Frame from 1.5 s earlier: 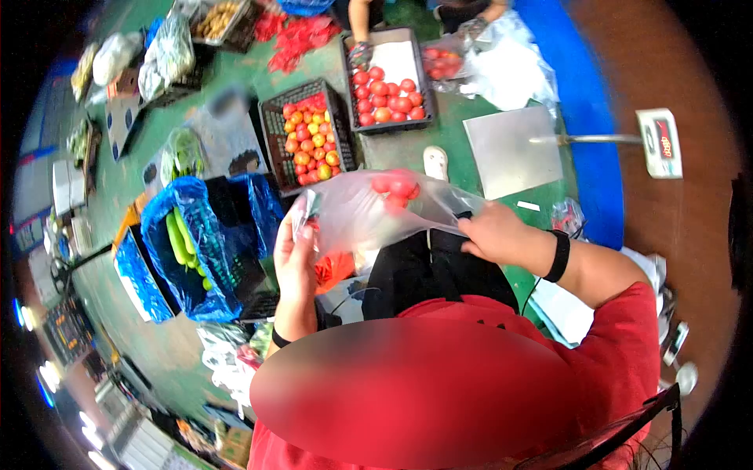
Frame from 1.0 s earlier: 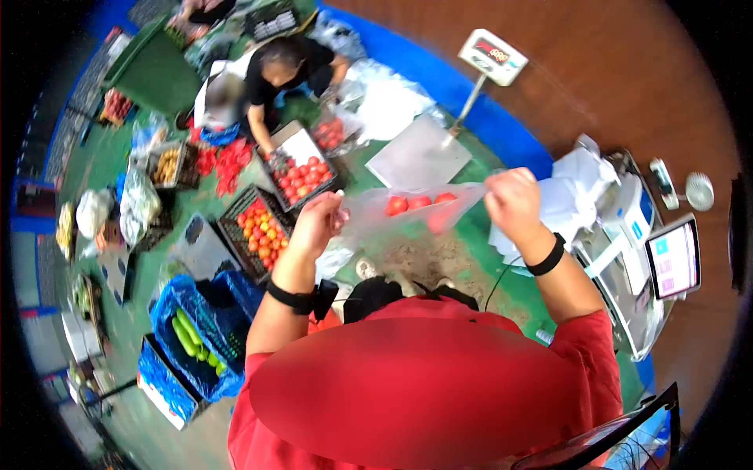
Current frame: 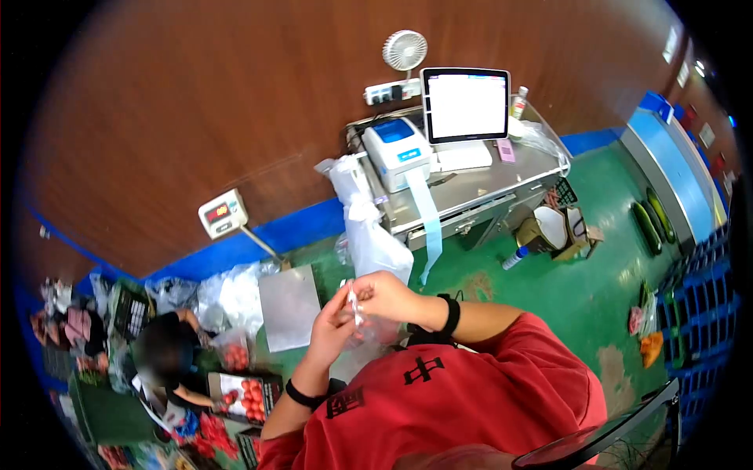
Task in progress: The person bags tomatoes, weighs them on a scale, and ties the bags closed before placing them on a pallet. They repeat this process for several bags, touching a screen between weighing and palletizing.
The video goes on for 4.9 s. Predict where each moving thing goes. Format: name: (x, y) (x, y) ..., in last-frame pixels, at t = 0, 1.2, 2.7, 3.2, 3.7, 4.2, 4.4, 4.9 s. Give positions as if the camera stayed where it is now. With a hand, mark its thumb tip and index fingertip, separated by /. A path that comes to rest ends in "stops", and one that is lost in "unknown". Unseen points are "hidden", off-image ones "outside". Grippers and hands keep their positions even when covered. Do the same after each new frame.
small clear bag of tomatoes: (372, 330) hidden (515, 92) hidden hidden hidden hidden hidden
left hand: (359, 317)/(349, 282) (437, 286)/(443, 274) (391, 320)/(388, 321) (345, 373)/(344, 371) (227, 432)/(223, 422) outside outside/(169, 465) (285, 438)/(296, 438)
right hand: (352, 305)/(353, 303) (423, 291)/(402, 282) (524, 97)/(523, 98) (377, 263)/(375, 263) (294, 318)/(292, 318) (239, 371)/(238, 370) (276, 386)/(273, 370) (292, 364)/(301, 360)

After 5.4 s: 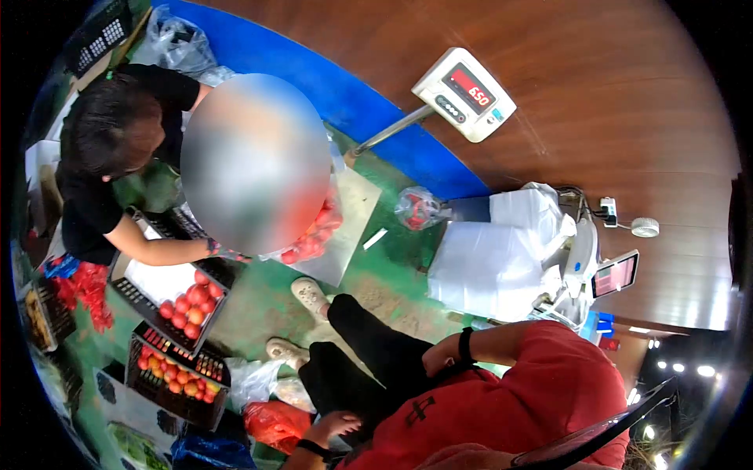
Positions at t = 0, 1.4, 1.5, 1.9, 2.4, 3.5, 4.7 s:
large clear bag of tomatoes: (311, 231) (311, 231) (311, 231) (311, 231) (309, 201) (488, 422) (635, 387)
crumpled empty plastic bag: (251, 380) (267, 341) (267, 338) (282, 313) (262, 317) stops
left hand: (358, 420)/(362, 419) (271, 360)/(268, 354) (275, 354)/(270, 348) (280, 283)/(278, 281) (287, 227)/(290, 231) (352, 421)/(358, 431) (629, 368)/(629, 357)
right hand: (430, 374)/(442, 371) (401, 285)/(402, 277) (436, 212)/(446, 197) (490, 115)/(486, 114) (364, 181)/(371, 167) (475, 390)/(466, 390) (614, 381)/(619, 375)

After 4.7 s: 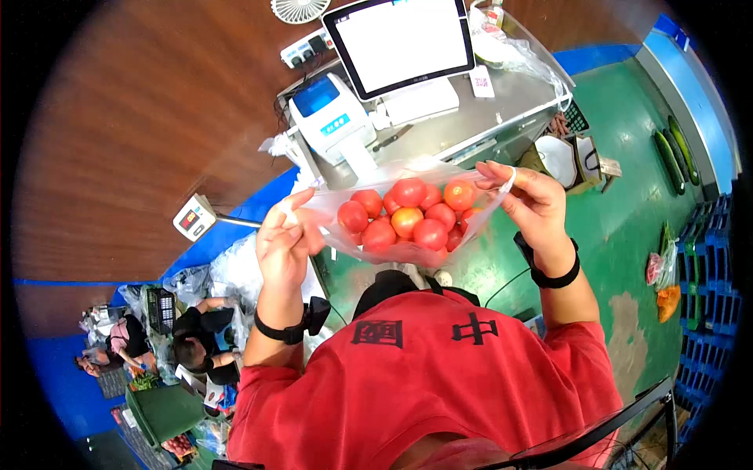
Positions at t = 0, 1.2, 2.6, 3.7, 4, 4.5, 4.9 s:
large clear bag of tomatoes: (406, 216) (417, 88) outside (380, 36) (382, 30) (426, 48) (586, 60)
left hand: (294, 222)/(306, 189) (382, 96)/(385, 89) (370, 17)/(378, 10) (359, 133)/(356, 131) (382, 128)/(376, 114) (405, 164)/(378, 155) (421, 239)/(419, 244)
right hand: (499, 190)/(489, 165) (442, 69)/(433, 71) (457, 54)/(452, 42) (417, 106)/(419, 109) (431, 91)/(432, 95) (446, 95)/(448, 101) (534, 121)/(534, 129)

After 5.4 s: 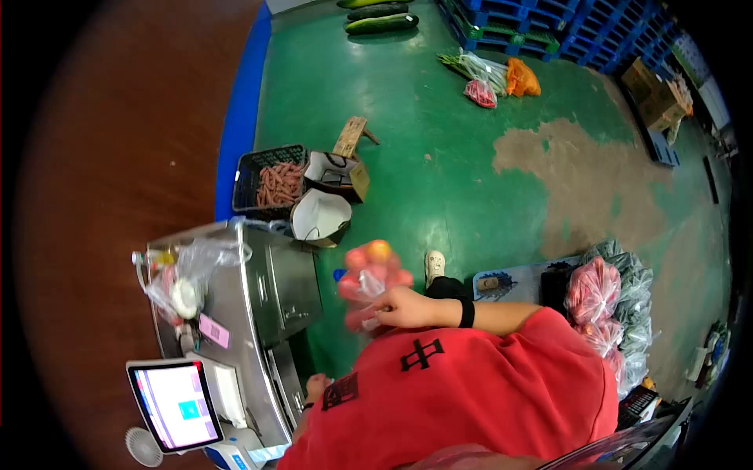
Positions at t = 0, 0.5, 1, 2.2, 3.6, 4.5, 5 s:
large clear bag of tomatoes: (373, 282) (474, 95) (461, 59) hidden hidden hidden hidden
left hand: (325, 370)/(328, 374) (331, 275)/(333, 277) (333, 142)/(335, 143) (513, 296)/(523, 295) outside outside outside
right hand: (379, 316)/(382, 316) (482, 127)/(481, 135) (481, 79)/(483, 81) (432, 164)/(435, 163) outside (265, 460)/(264, 456) outside

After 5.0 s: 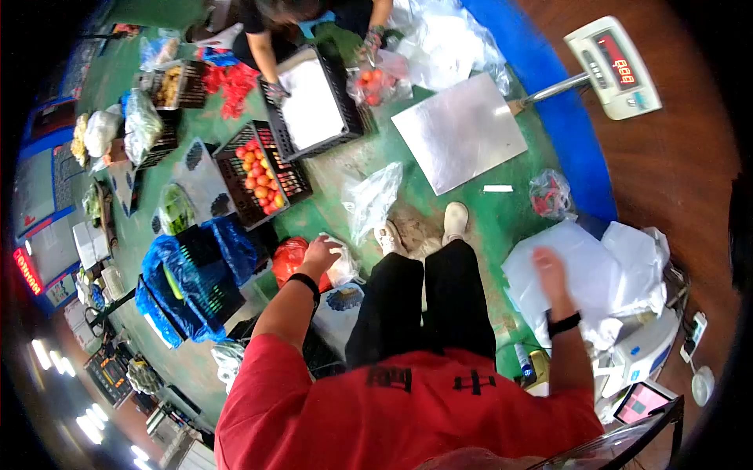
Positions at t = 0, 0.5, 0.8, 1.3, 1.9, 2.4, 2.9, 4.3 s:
crumpled empty plastic bag: (372, 200) (380, 193) (446, 206) (569, 183) stops
clear plastic bag with handles: hidden hidden hidden hidden hidden hidden (604, 291) (386, 276)
left hand: (337, 253)/(340, 244) (368, 192)/(369, 194) (446, 250)/(450, 246) (456, 244)/(460, 237) (323, 268)/(320, 265) (378, 302)/(378, 290) (383, 315)/(382, 303) (251, 294)/(246, 289)
right hand: (536, 259)/(535, 250) (450, 279)/(451, 274) (449, 227)/(443, 225) (550, 212)/(559, 218) (631, 283)/(634, 279) (628, 268)/(629, 270) (607, 264)/(607, 262) (556, 220)/(562, 207)

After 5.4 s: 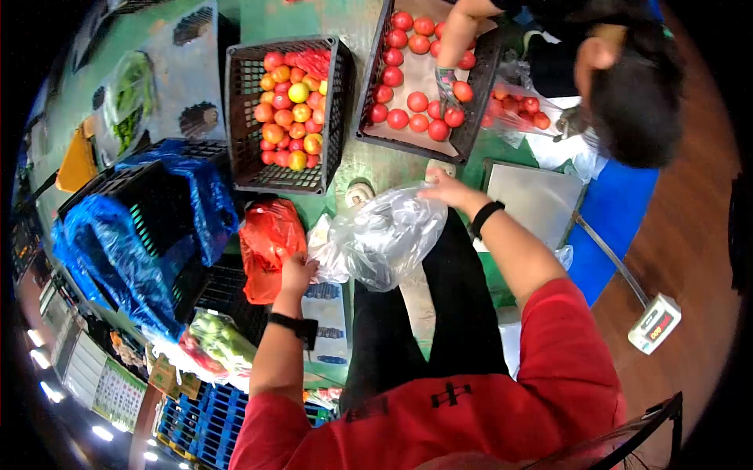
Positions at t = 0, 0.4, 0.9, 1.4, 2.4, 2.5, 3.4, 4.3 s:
clear plastic bag with handles: (386, 235) (360, 186) (345, 190) (353, 171) (353, 160) (351, 164) (352, 161) (346, 158)
pair of red tomatoes: (408, 120) (399, 108) (381, 147) (342, 153) hidden hidden hidden hidden
red tomato: hidden hidden hidden hidden (360, 178) (340, 166) hidden hidden
pair of red tomatoes: hidden hidden (416, 113) (416, 113) (416, 113) (416, 113) (360, 158) (346, 153)
left hand: (317, 260)/(315, 261) (357, 227)/(359, 223) (345, 212)/(341, 203) (357, 211)/(355, 201) (364, 194)/(355, 186) (363, 198)/(352, 188) (355, 191)/(343, 181) (343, 196)/(333, 188)
right hand: (421, 189)/(426, 170) (396, 123)/(397, 103) (404, 136)/(382, 148) (379, 98)/(381, 89) (369, 179)/(364, 171) (372, 159)/(372, 155) (362, 151)/(362, 155) (384, 74)/(408, 69)

